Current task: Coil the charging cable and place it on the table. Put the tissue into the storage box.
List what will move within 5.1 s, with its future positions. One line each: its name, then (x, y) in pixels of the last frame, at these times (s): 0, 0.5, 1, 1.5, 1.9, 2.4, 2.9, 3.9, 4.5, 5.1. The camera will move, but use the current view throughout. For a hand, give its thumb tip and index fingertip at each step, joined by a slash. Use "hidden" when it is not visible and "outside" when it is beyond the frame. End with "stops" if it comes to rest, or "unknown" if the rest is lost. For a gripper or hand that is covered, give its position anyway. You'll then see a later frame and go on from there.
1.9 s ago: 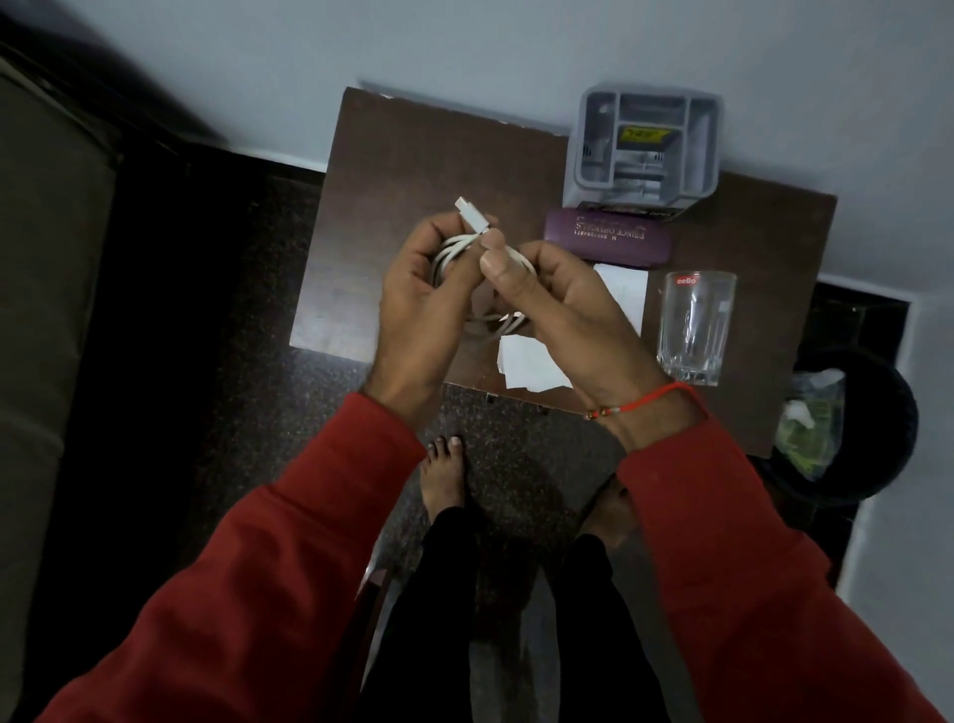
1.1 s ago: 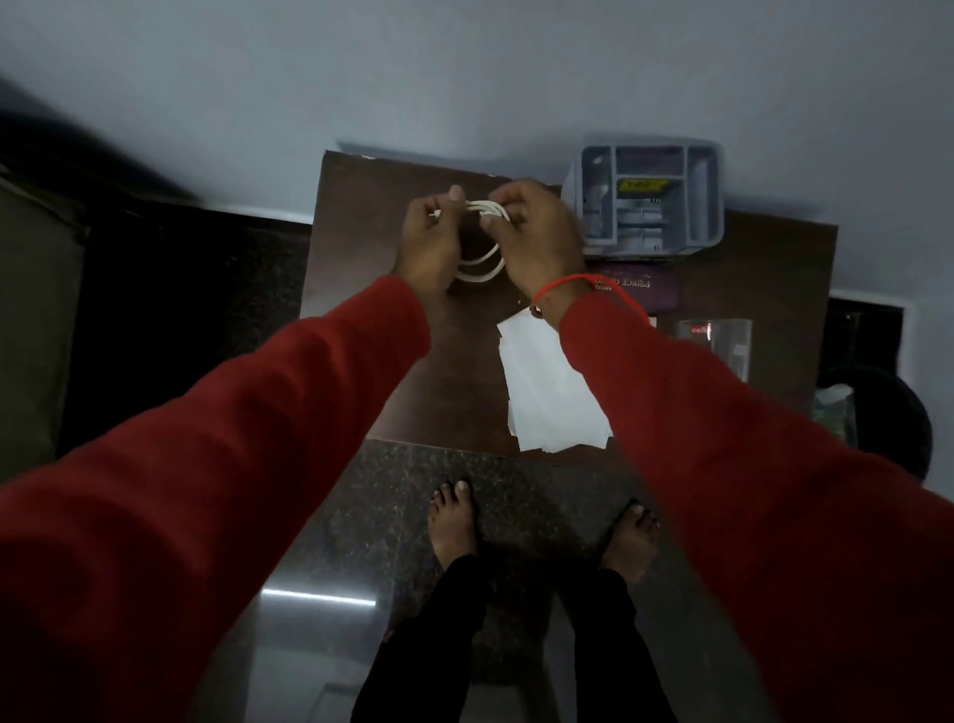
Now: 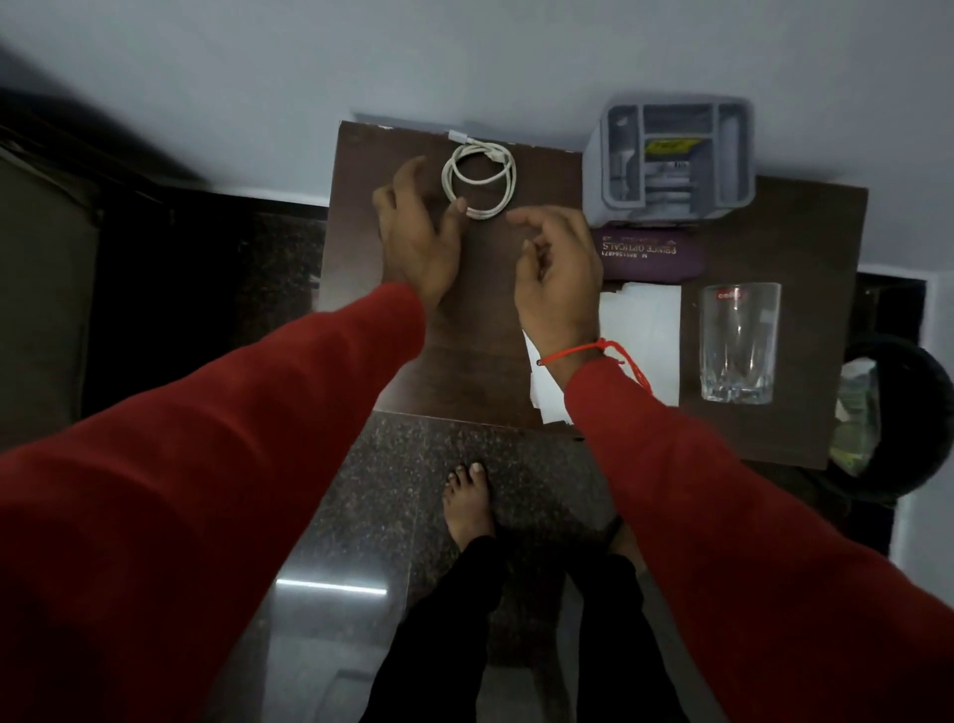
white tissue: (647, 325) (647, 325) (647, 325) (647, 325) (647, 325) (637, 331) (631, 334) (798, 185) (785, 168) (855, 154)
white tissue: hidden (581, 345) (581, 345) (581, 345) (581, 345) (584, 323) (567, 347) (619, 321) (632, 328) (642, 318)
small stack of white tissues: (546, 380) (546, 380) (546, 380) (546, 380) (546, 380) (598, 323) (547, 318) (582, 263) (592, 265) (599, 259)
left hand: (461, 207)/(422, 163) (479, 298)/(501, 214) (535, 319)/(562, 232) (541, 319)/(557, 245) (581, 342)/(514, 335) (610, 356)/(578, 356) (591, 350)/(558, 325) (625, 304)/(599, 289) (636, 307)/(609, 293) (644, 299)/(616, 283)
right hand: (540, 256)/(515, 219) (656, 274)/(654, 238) (725, 298)/(730, 263) (715, 300)/(719, 265) (636, 354)/(646, 317) (619, 373)/(623, 331) (627, 349)/(648, 315) (793, 186)/(805, 150) (762, 154)/(763, 112) (798, 117)/(836, 55)

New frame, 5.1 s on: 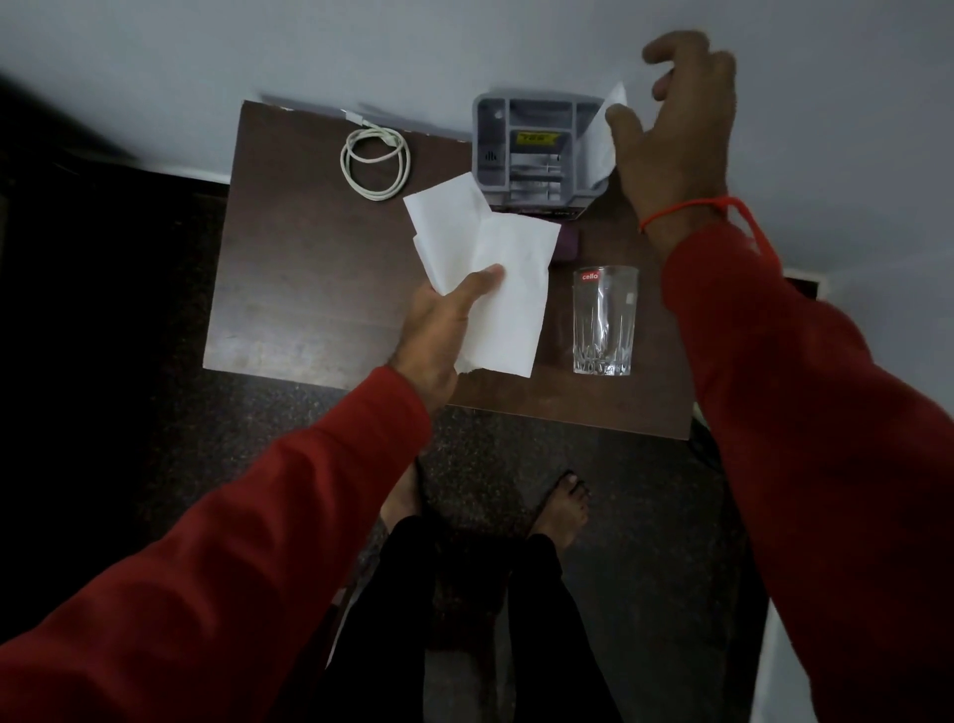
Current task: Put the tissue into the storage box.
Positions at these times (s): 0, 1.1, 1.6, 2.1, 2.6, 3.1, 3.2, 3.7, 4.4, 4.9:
white tissue: (510, 294) (561, 91) (561, 74) (553, 90) (535, 95) (563, 86) stops
small stack of white tissues: (449, 233) (429, 262) (437, 250) (447, 258) (458, 259) (499, 247) (509, 247) (510, 252) (494, 262) (489, 251)
left hand: (496, 273)/(481, 259) (466, 271)/(460, 263) (473, 258)/(471, 254) (482, 266)/(477, 261) (482, 253)/(490, 251) (509, 242)/(507, 245) (520, 242)/(509, 237) (493, 261)/(481, 252) (480, 245)/(501, 242) (476, 263)/(477, 251)
right hand: (618, 114)/(645, 62) (607, 58)/(592, 54) (609, 40)/(593, 52) (594, 42)/(571, 54) (563, 80)/(542, 63) (526, 129)/(528, 94) (497, 172)/(513, 131) (526, 211)/(539, 188) (492, 220)/(508, 211) (514, 226)/(520, 205)

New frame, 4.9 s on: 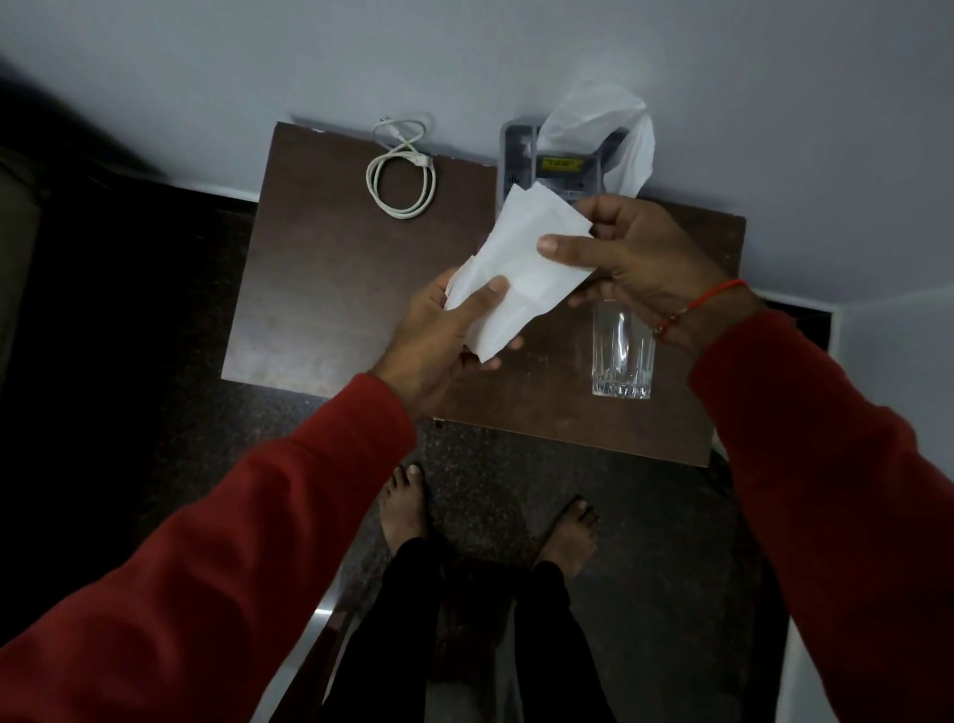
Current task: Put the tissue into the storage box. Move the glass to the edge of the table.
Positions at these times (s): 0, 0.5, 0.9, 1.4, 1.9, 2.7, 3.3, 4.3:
small stack of white tissues: (517, 270) (574, 147) (538, 157) (529, 149) stops
clear drinking glass: (623, 346) (623, 346) (623, 346) (623, 346) (623, 346) (627, 340) (616, 340) (692, 266)
left hand: (502, 281)/(502, 270) (481, 273)/(488, 273) (477, 288)/(487, 287) (474, 284)/(485, 283) (501, 290)/(506, 285) (577, 333)/(584, 319) (578, 334)/(582, 322) (584, 327)/(595, 321)
right hand: (543, 246)/(548, 227) (593, 154)/(595, 138) (556, 172)/(553, 131) (543, 175)/(540, 149) (637, 268)/(631, 257) (601, 347)/(658, 311) (589, 340)/(650, 310) (651, 297)/(724, 259)

